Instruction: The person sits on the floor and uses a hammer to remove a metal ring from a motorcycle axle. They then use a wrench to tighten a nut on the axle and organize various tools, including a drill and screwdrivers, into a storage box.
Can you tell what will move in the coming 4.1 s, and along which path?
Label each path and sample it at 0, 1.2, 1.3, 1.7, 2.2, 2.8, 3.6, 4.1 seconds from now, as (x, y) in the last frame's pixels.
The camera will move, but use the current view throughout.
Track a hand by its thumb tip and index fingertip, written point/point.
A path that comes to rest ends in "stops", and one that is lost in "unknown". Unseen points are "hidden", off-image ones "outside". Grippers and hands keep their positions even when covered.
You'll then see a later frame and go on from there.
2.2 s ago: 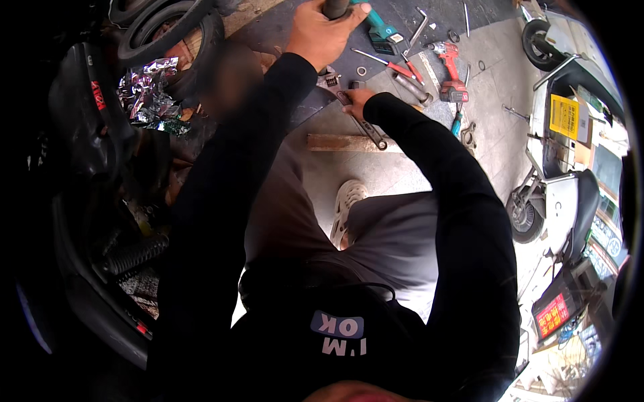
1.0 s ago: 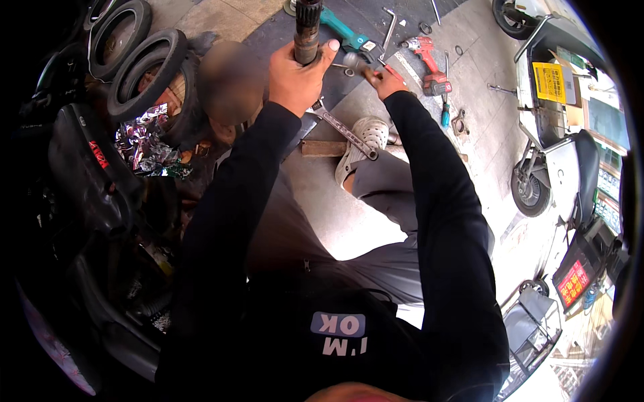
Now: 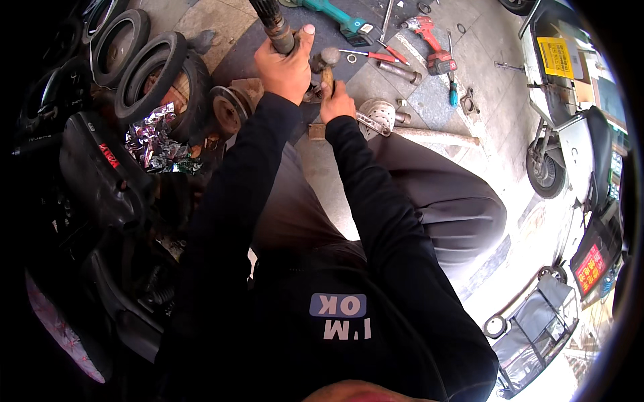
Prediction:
long steel axle shaft: (283, 42) (285, 49) (280, 40) (205, 62) (328, 24) (402, 80) (413, 104) (412, 121)
wooden-handled hammer: (327, 72) (348, 78) (355, 68) (353, 75) stops
left hand: (310, 31)/(302, 38) (310, 33)/(303, 46) (302, 26)/(296, 40) (131, 44)/(142, 64) (100, 75)/(117, 67) (226, 9)/(265, 34) (123, 43)/(213, 50) (106, 78)/(217, 68)
right hand: (322, 85)/(334, 87) (346, 93)/(358, 93) (356, 86)/(366, 82) (356, 61)/(355, 50) (504, 92)/(492, 60) (505, 164)/(532, 147) (469, 189)/(510, 141) (481, 166)/(492, 154)

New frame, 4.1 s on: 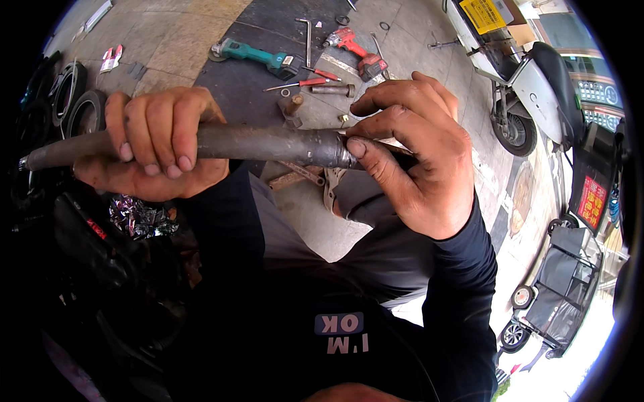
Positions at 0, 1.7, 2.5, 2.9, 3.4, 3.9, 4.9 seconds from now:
long steel axle shaft: (247, 142) (268, 92) (235, 116) (303, 63) (389, 69) (466, 136) (529, 28)
round wheel hub with studs: (179, 173) (179, 173) (179, 173) (183, 168) (182, 180) (268, 106) hidden
left hand: (74, 171)/(125, 155) (198, 55)/(225, 62) (166, 130)/(156, 144) (211, 159)/(186, 171) (164, 184)/(161, 193) (174, 159)/(175, 177) (543, 10)/(534, 9)
right hand: (365, 150)/(370, 133) (335, 152)/(324, 117) (288, 153)/(294, 148) (370, 122)/(378, 116) (462, 144)/(469, 145) (527, 226)/(529, 231) (560, 49)/(558, 48)

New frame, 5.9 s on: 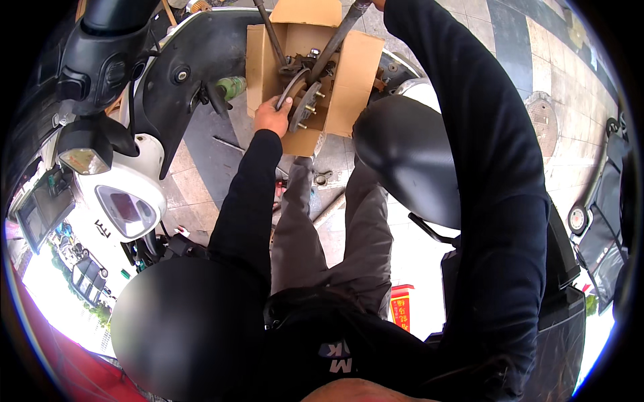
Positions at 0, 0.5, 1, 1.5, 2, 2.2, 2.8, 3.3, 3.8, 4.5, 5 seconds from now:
adjustable wrench: (282, 238) (282, 238) (282, 238) (282, 238) (282, 238) (282, 238) (282, 238) (282, 238) (280, 237) (267, 244) (264, 240)
round wheel hub with studs: (300, 100) (290, 62) (289, 56) stops
small green box: (471, 187) (471, 187) (474, 184) (325, 93) (299, 112) hidden hidden hidden hidden hidden hidden
left hand: (287, 100)/(281, 101) (274, 57)/(269, 61) (277, 51)/(269, 53) (273, 107)/(263, 105) (290, 196)/(289, 194) (276, 225)/(273, 225) (271, 275)/(272, 276) (284, 237)/(285, 241) (281, 233)/(285, 237) (268, 242)/(268, 245) (267, 238)/(266, 241)
right hand: outside (363, 82)/(369, 57) (460, 182)/(491, 173) (321, 88)/(325, 89) (327, 187)/(326, 183) (315, 198)/(315, 195) (273, 246)/(276, 241) (285, 218)/(280, 214) (298, 223)/(291, 218) (271, 215)/(269, 215) (271, 220)/(273, 220)

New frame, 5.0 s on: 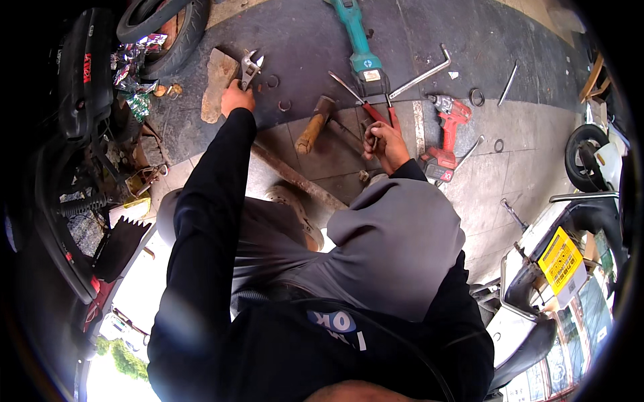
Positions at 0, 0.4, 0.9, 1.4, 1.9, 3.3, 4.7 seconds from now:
adjustable wrench: (245, 80) (261, 20) (584, 136) (585, 106) (567, 200) (186, 116) (428, 45)
thick steel bolt: (374, 139) (292, 8) (574, 146) hidden hidden hidden hidden
small steel sleeve ring: hidden hidden (562, 251) (562, 300) (559, 283) hidden hidden
left hand: (252, 86)/(240, 84) (295, 29)/(285, 24) (578, 169)/(573, 149) unknown
right hand: (372, 130)/(369, 132) (409, 93)/(421, 50) (564, 253)/(564, 245) (576, 308)/(578, 291) (572, 293)/(576, 274) (353, 160)/(350, 135) (464, 139)/(490, 110)

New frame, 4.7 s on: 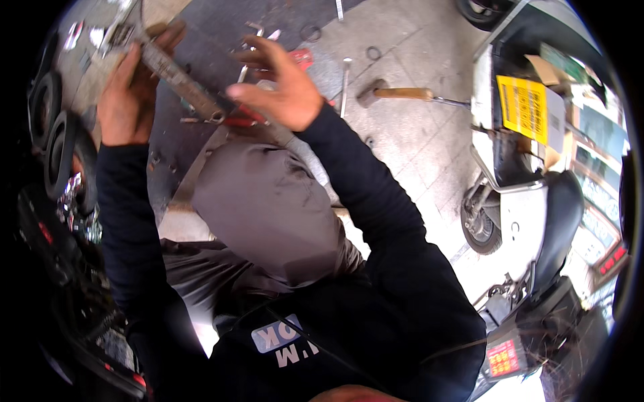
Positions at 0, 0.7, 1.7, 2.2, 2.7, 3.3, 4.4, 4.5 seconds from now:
teal angle grinder: hidden (171, 76) (173, 79) (172, 95) (161, 99) stops
large teal-handled screwdriver: (344, 90) (344, 90) (344, 90) (345, 86) (352, 40) (302, 95) (296, 89) (287, 90)
L-shaped socket wrench: (249, 57) (249, 57) (249, 57) (249, 57) (249, 57) (247, 58) (231, 87) (259, 123)
red-handled screwdrivers: (238, 121) (238, 121) (238, 121) (238, 121) (238, 121) (238, 121) (252, 82) (242, 84)
thin steel rod: (339, 10) (339, 10) (339, 10) (339, 10) (339, 10) (294, 62) (254, 67) (224, 56)
left hand: (127, 57)/(155, 39) (193, 108)/(188, 103) (188, 82)/(180, 91) (181, 125)/(177, 123) (200, 106)/(193, 90) (241, 92)/(237, 86) (217, 72)/(229, 71) (231, 60)/(251, 62)
right hand: (244, 93)/(260, 44) (570, 136)/(565, 131) (464, 158)/(467, 148) (338, 103)/(351, 91) (347, 23)/(357, 16) (290, 92)/(292, 93) (263, 107)/(273, 82) (261, 103)/(270, 74)

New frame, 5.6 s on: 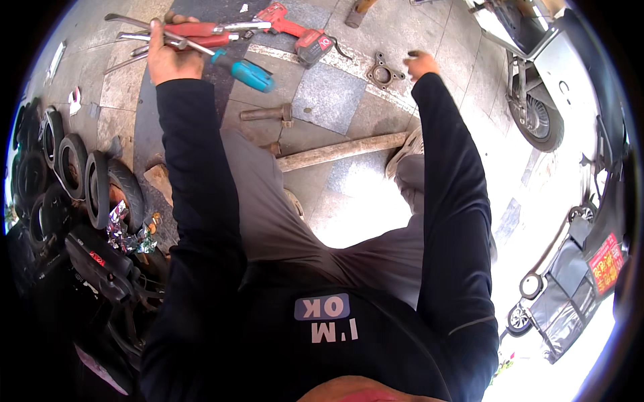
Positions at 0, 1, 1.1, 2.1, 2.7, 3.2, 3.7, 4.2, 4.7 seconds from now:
large teal-handled screwdriver: (206, 50) (156, 112) (150, 123) (195, 113) outside outside outside hidden outside
L-shaped socket wrench: (221, 28) hidden hidden (200, 123) (302, 19) outside outside outside outside
red-handled screwdrivers: (191, 34) (141, 102) (132, 109) (191, 129) outside hidden hidden hidden hidden
thin steel rod: (131, 60) (86, 150) (79, 157) (160, 10) outside hidden hidden hidden hidden
thick steel bolt: (267, 114) (257, 115) (259, 115) (397, 49) hidden hidden hidden hidden hidden
three-lobed metal flange: (382, 72) (300, 99) (305, 106) (386, 35) hidden outside hidden hidden hidden
left hand: (157, 24)/(171, 21) (102, 107)/(111, 104) (94, 118)/(102, 114) (207, 85)/(198, 85) outside unknown
right hand: (402, 62)/(406, 54) (286, 125)/(279, 103) (290, 123)/(283, 106) (379, 42)/(360, 25) unknown

